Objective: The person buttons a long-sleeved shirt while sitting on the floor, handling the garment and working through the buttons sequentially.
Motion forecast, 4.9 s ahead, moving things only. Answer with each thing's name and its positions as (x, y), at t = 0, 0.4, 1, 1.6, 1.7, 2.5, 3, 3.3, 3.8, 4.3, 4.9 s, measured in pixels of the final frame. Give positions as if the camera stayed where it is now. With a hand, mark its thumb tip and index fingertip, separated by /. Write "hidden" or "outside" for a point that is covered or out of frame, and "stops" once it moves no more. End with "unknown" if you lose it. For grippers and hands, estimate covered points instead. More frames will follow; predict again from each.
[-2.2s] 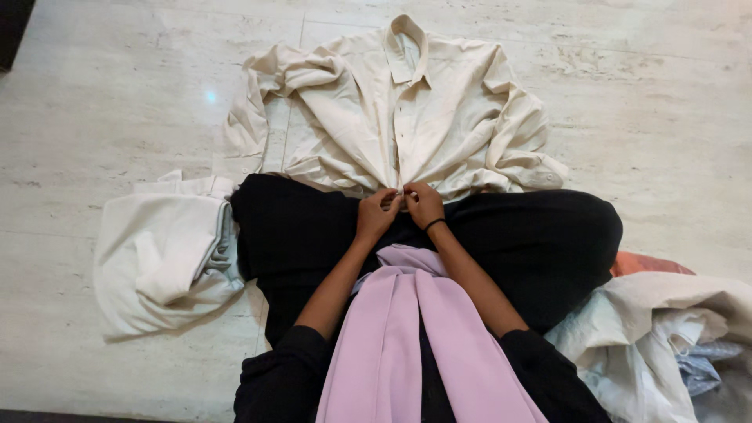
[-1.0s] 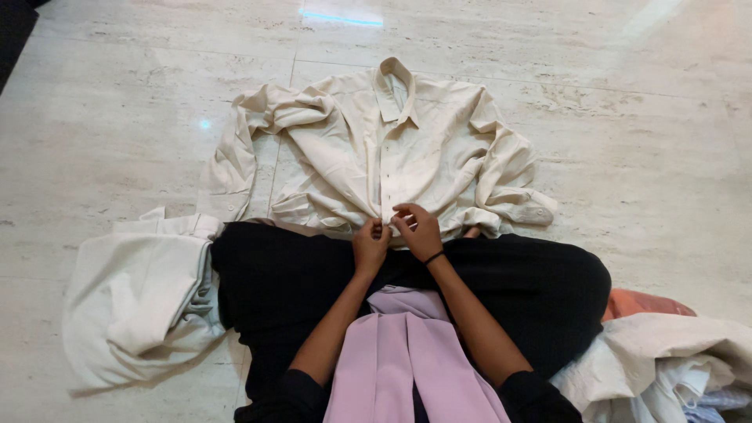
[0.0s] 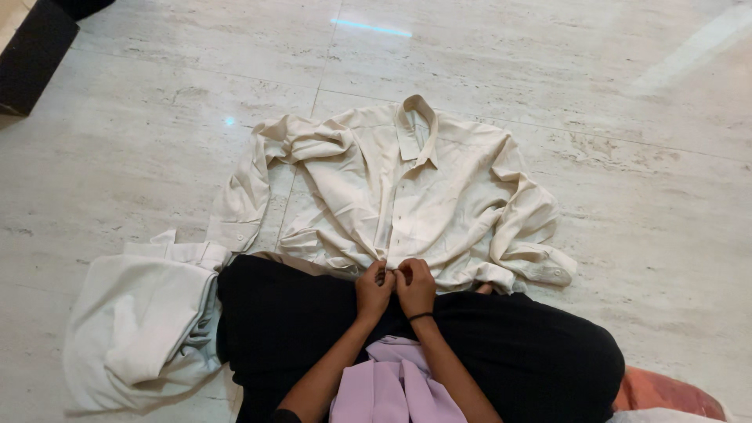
cream long-sleeved button-up shirt: (395, 197) (400, 194) (408, 196) (413, 199) (414, 197) (404, 197) stops
left hand: (391, 271)/(389, 265) (392, 271)/(386, 264) (396, 270)/(388, 269) (406, 270)/(403, 271) (405, 268)/(403, 268) (405, 270)/(404, 269) (404, 271)/(402, 270) (404, 273)/(400, 272) (405, 274)/(405, 274) (405, 276)/(401, 274) (404, 272)/(401, 269)

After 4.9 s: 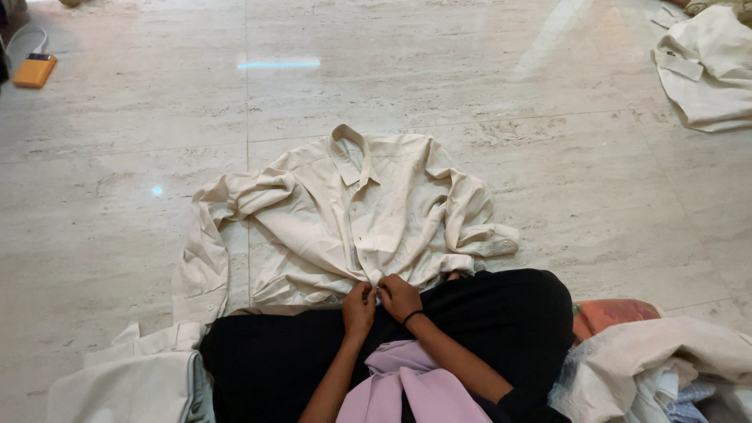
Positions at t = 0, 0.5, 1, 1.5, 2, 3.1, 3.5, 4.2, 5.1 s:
left hand: (373, 289)/(370, 287) (373, 290)/(369, 287) (372, 289)/(368, 290) (370, 288)/(368, 289) (368, 286)/(365, 285) (361, 282)/(368, 288) (368, 283)/(370, 289) (370, 278)/(368, 273) (362, 268)/(360, 264)
right hand: (378, 290)/(380, 285) (377, 291)/(379, 289) (375, 291)/(378, 291) (373, 286)/(373, 291) (373, 286)/(373, 283) (369, 289)/(372, 289) (377, 280)/(378, 283) (372, 256)/(374, 253) (382, 255)/(378, 258)

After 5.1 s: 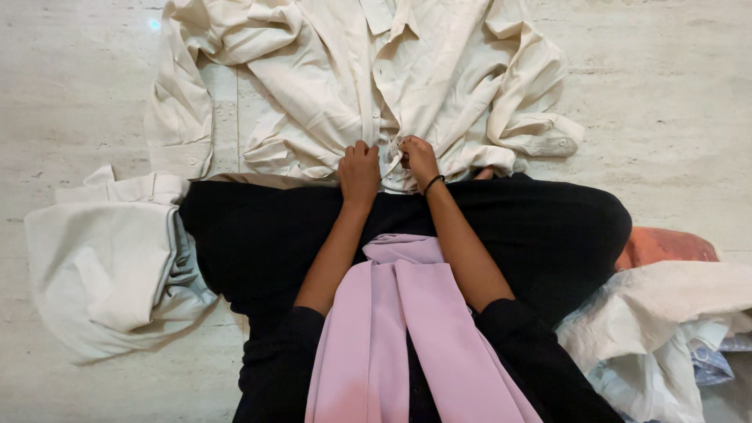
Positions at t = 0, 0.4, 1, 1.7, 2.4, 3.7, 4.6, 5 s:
cream long-sleeved button-up shirt: (376, 85) (375, 84) (377, 93) (375, 98) stops
left hand: (377, 156)/(375, 151) (386, 162)/(384, 159) (384, 167)/(382, 161) (384, 172)/(382, 166) (381, 170)/(379, 164) (378, 173)/(378, 167) stops
right hand: (401, 144)/(397, 147) (393, 150)/(396, 149) (394, 157)/(398, 158) (391, 167)/(392, 162) (393, 165)/(388, 165) (390, 170)/(385, 166) (383, 175)/(387, 170) (382, 175)/(386, 170)

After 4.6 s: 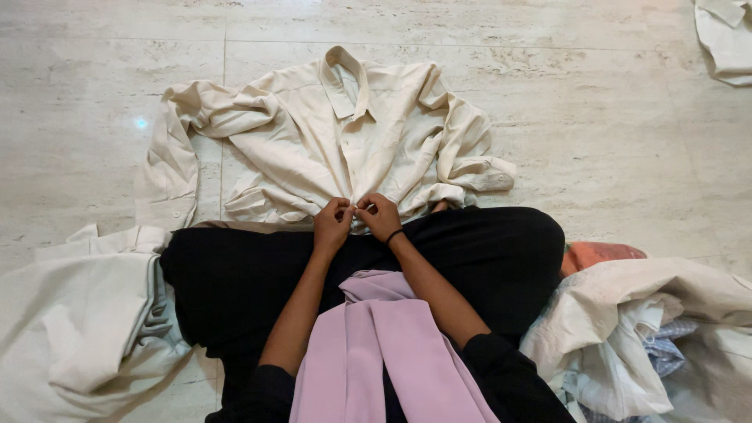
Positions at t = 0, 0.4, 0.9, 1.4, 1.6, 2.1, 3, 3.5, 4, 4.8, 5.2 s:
cream long-sleeved button-up shirt: (345, 148) (345, 147) (355, 147) (361, 152) (360, 152) (349, 153) (336, 148) (333, 155) (338, 177) (338, 178) (344, 158)
left hand: (353, 207)/(349, 204) (351, 206)/(348, 202) (358, 207)/(357, 202) (361, 210)/(360, 205) (359, 209)/(357, 205) (356, 206)/(350, 203) (350, 212)/(352, 204) (342, 186)/(338, 173) (347, 189)/(342, 180) (348, 189)/(346, 182) (349, 183)/(348, 179)
right hand: (357, 211)/(361, 207) (357, 211)/(360, 207) (365, 208)/(364, 209) (367, 210)/(367, 211) (366, 208)/(367, 202) (362, 209)/(363, 205) (355, 181)/(364, 172) (362, 191)/(365, 196) (369, 192)/(369, 200) (362, 201)/(364, 202) (361, 196)/(360, 199)

